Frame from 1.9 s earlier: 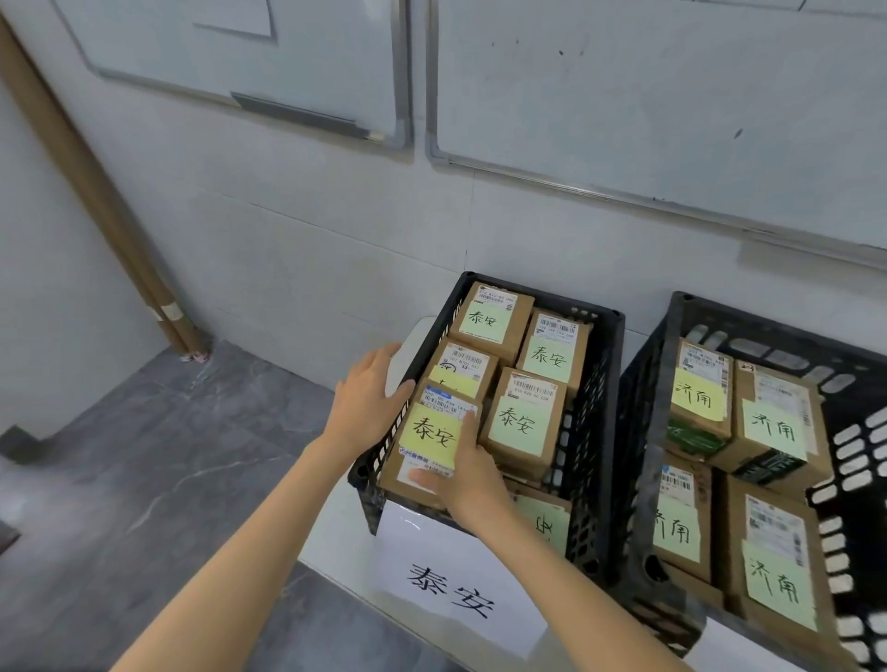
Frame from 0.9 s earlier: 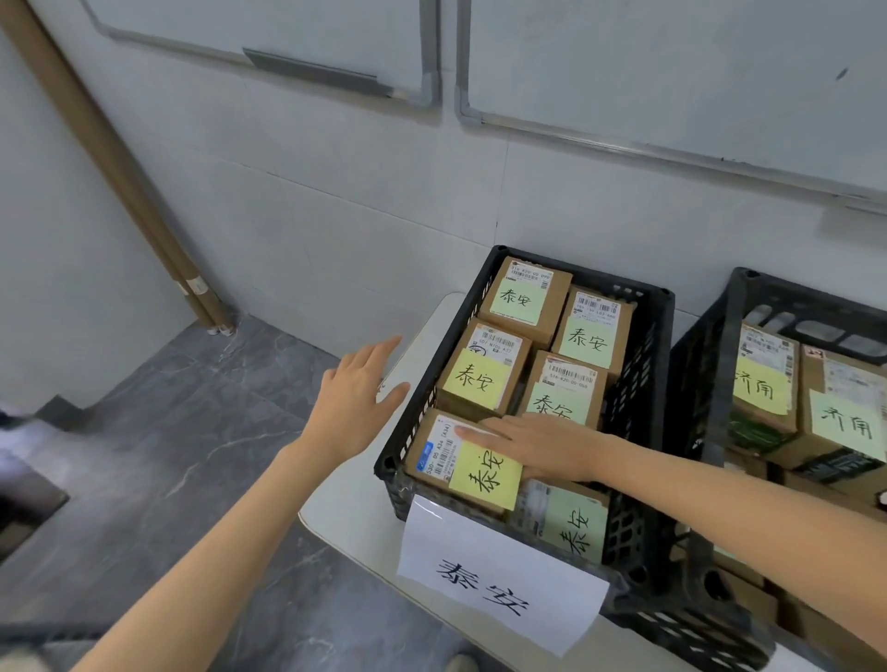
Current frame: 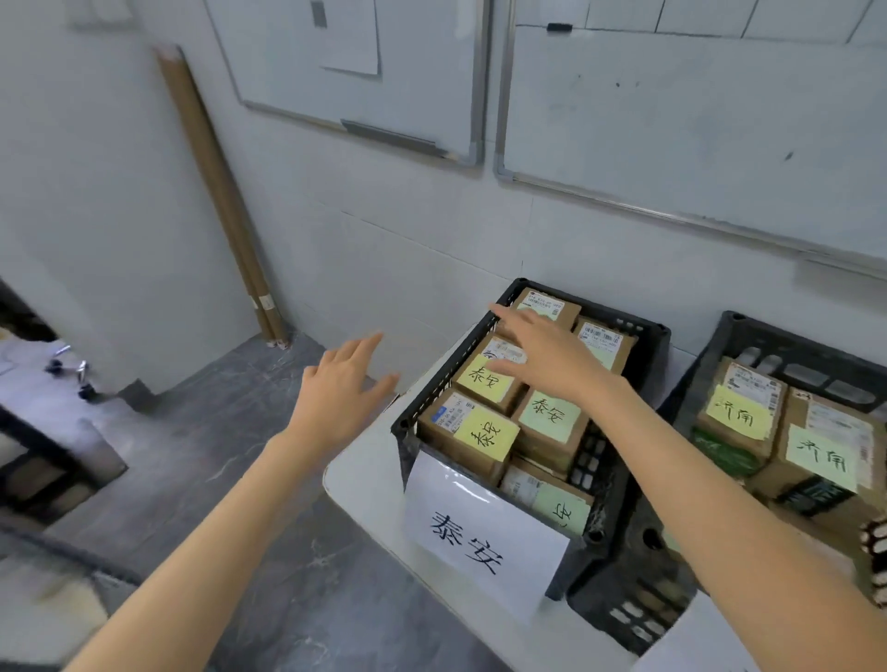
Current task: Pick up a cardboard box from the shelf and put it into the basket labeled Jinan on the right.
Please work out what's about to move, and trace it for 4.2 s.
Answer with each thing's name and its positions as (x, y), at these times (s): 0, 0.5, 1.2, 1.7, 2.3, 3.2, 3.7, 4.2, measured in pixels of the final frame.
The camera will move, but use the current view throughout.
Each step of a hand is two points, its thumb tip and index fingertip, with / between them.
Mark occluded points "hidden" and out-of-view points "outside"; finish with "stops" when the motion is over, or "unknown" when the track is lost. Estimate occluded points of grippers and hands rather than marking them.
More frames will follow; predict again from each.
left hand: (395, 366)/(378, 327) outside unknown
right hand: (482, 364)/(489, 299) (204, 562)/(238, 420) unknown

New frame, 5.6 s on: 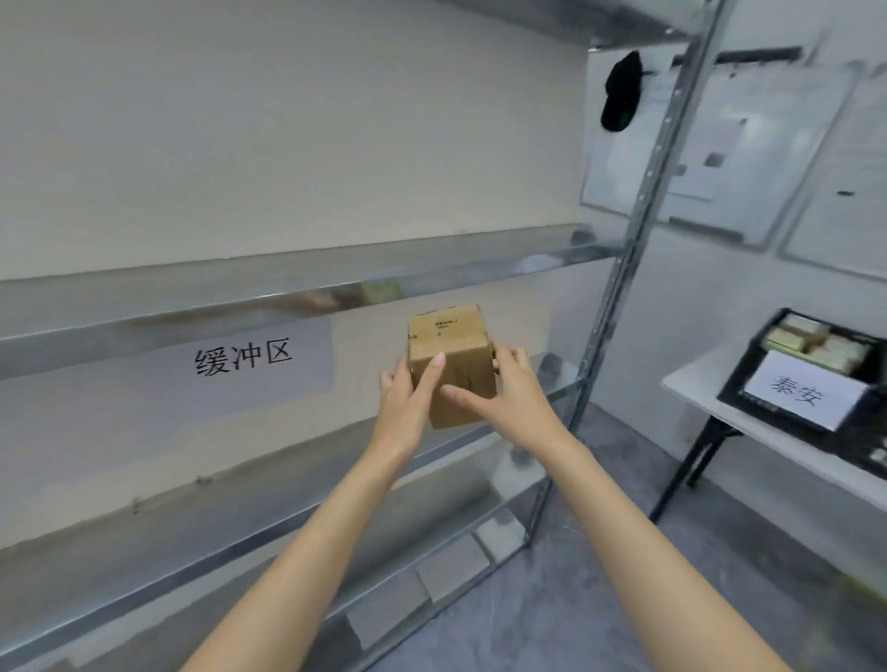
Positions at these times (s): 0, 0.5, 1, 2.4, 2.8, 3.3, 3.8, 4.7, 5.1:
small cardboard box with yellow Jinan note: (450, 364) (783, 359) outside outside outside outside outside outside outside
left hand: (438, 353)/(425, 332) (775, 366)/(735, 336) outside/(871, 311) outside outside outside outside outside outside
right hand: (440, 385)/(474, 330) (776, 390)/(819, 362) outside outside outside outside outside outside outside

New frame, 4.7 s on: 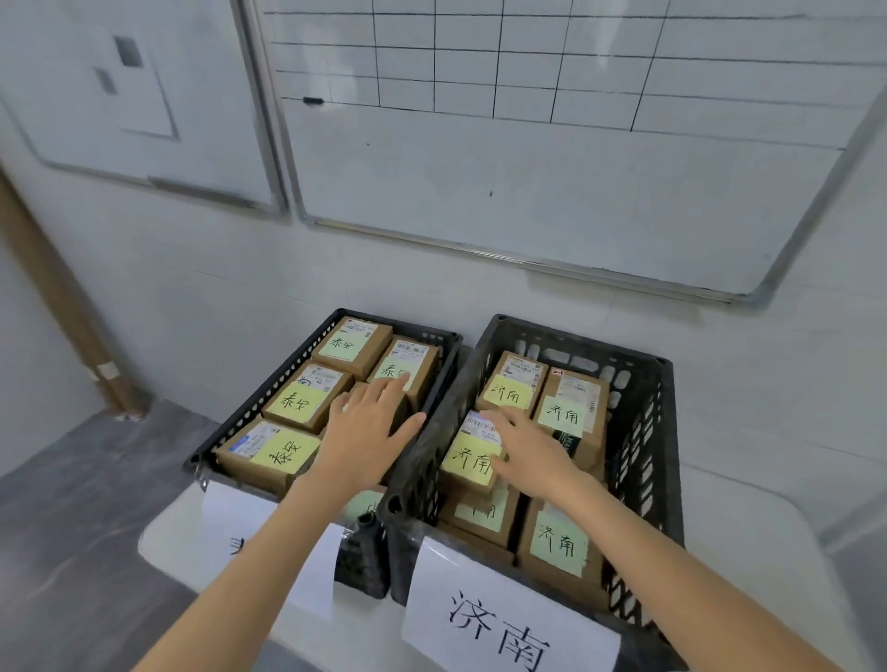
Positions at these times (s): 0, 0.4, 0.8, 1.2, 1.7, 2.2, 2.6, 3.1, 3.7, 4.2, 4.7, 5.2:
left hand: (420, 407)/(406, 370) (252, 479)/(216, 419) unknown
right hand: (489, 454)/(482, 405) (334, 439)/(320, 367) outside unknown

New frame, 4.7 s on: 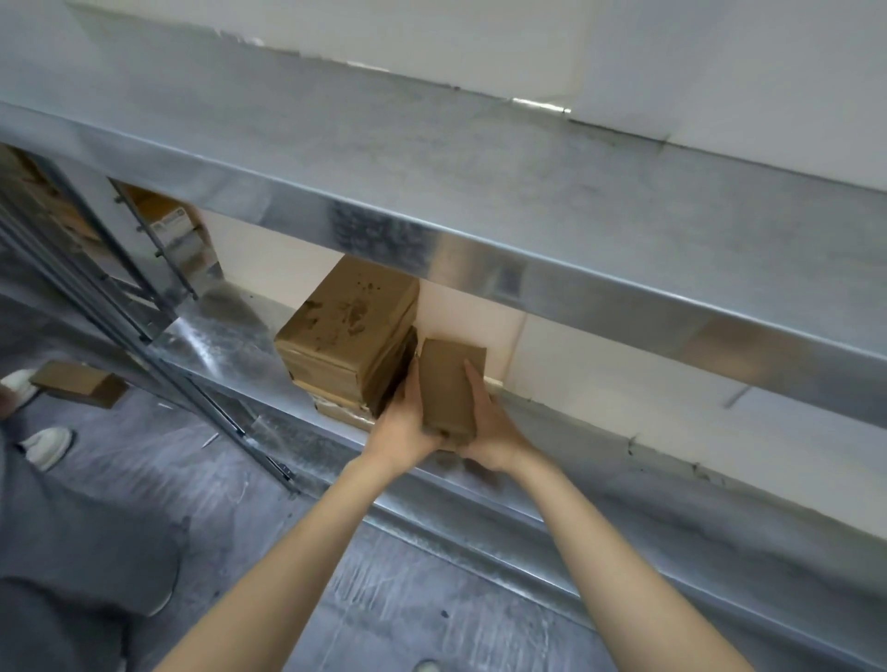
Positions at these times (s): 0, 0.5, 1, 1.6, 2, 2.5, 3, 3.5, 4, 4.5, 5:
small cardboard box with green Jinan note: (452, 389) (538, 414) outside hidden hidden hidden hidden hidden hidden hidden hidden
left hand: (460, 434)/(418, 350) (565, 490)/(483, 364) outside unknown
right hand: (436, 443)/(472, 357) (527, 493)/(557, 407) outside unknown

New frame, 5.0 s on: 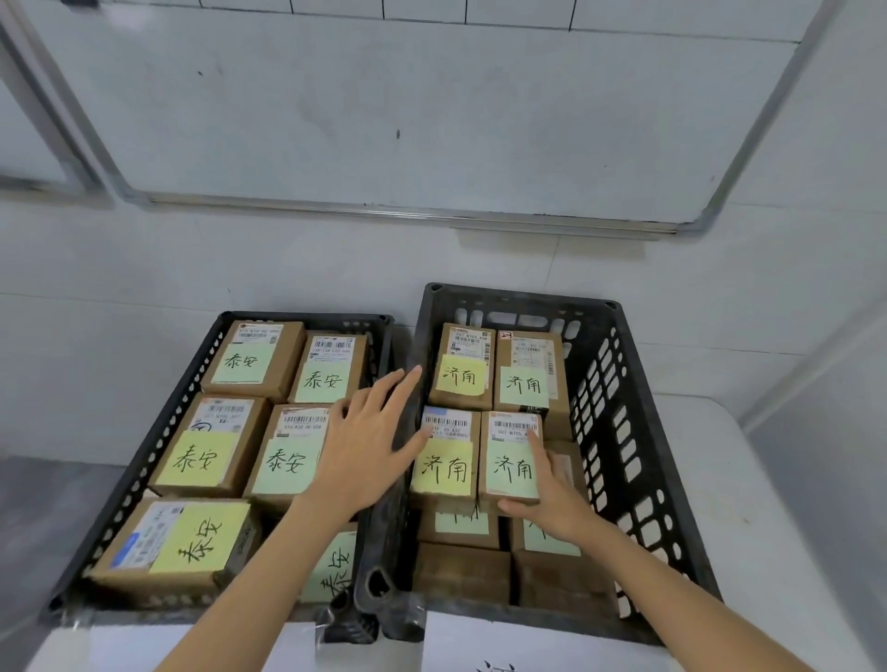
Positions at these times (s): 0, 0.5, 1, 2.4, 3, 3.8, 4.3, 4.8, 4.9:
small cardboard box with green Jinan note: (511, 459) (520, 486) outside hidden hidden hidden hidden hidden hidden
left hand: (429, 425)/(416, 364) (389, 483)/(356, 407) outside unknown
right hand: (496, 505)/(530, 426) (513, 471)/(526, 396) outside unknown

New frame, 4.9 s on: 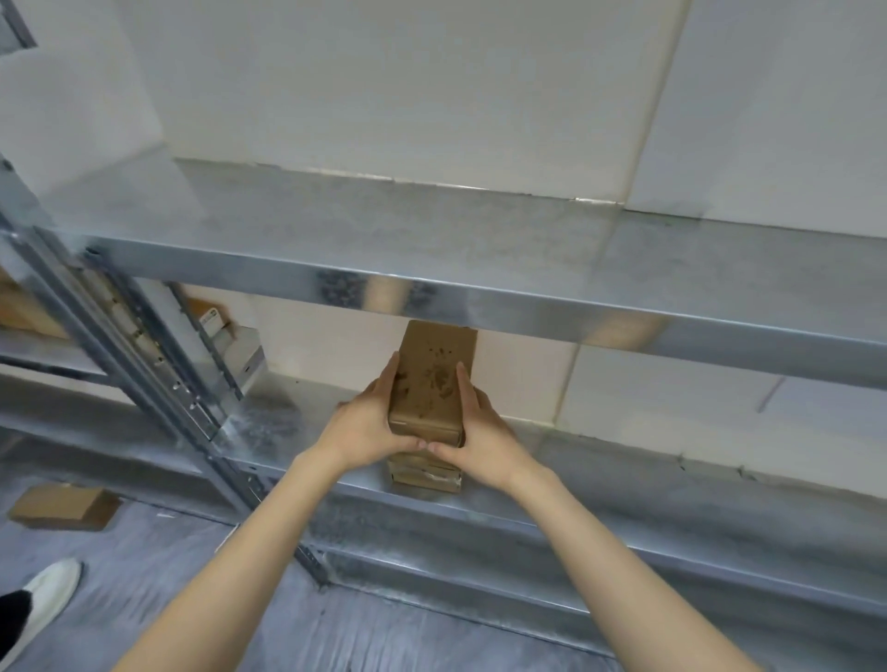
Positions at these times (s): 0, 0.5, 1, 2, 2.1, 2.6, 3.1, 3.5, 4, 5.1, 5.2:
larger stained cardboard box with yellow Jinan note: (432, 381) (575, 406) outside hidden hidden hidden hidden hidden hidden hidden hidden
left hand: (435, 446)/(397, 344) (598, 489)/(535, 362) outside unknown
right hand: (418, 443)/(463, 357) (577, 486)/(635, 388) outside unknown

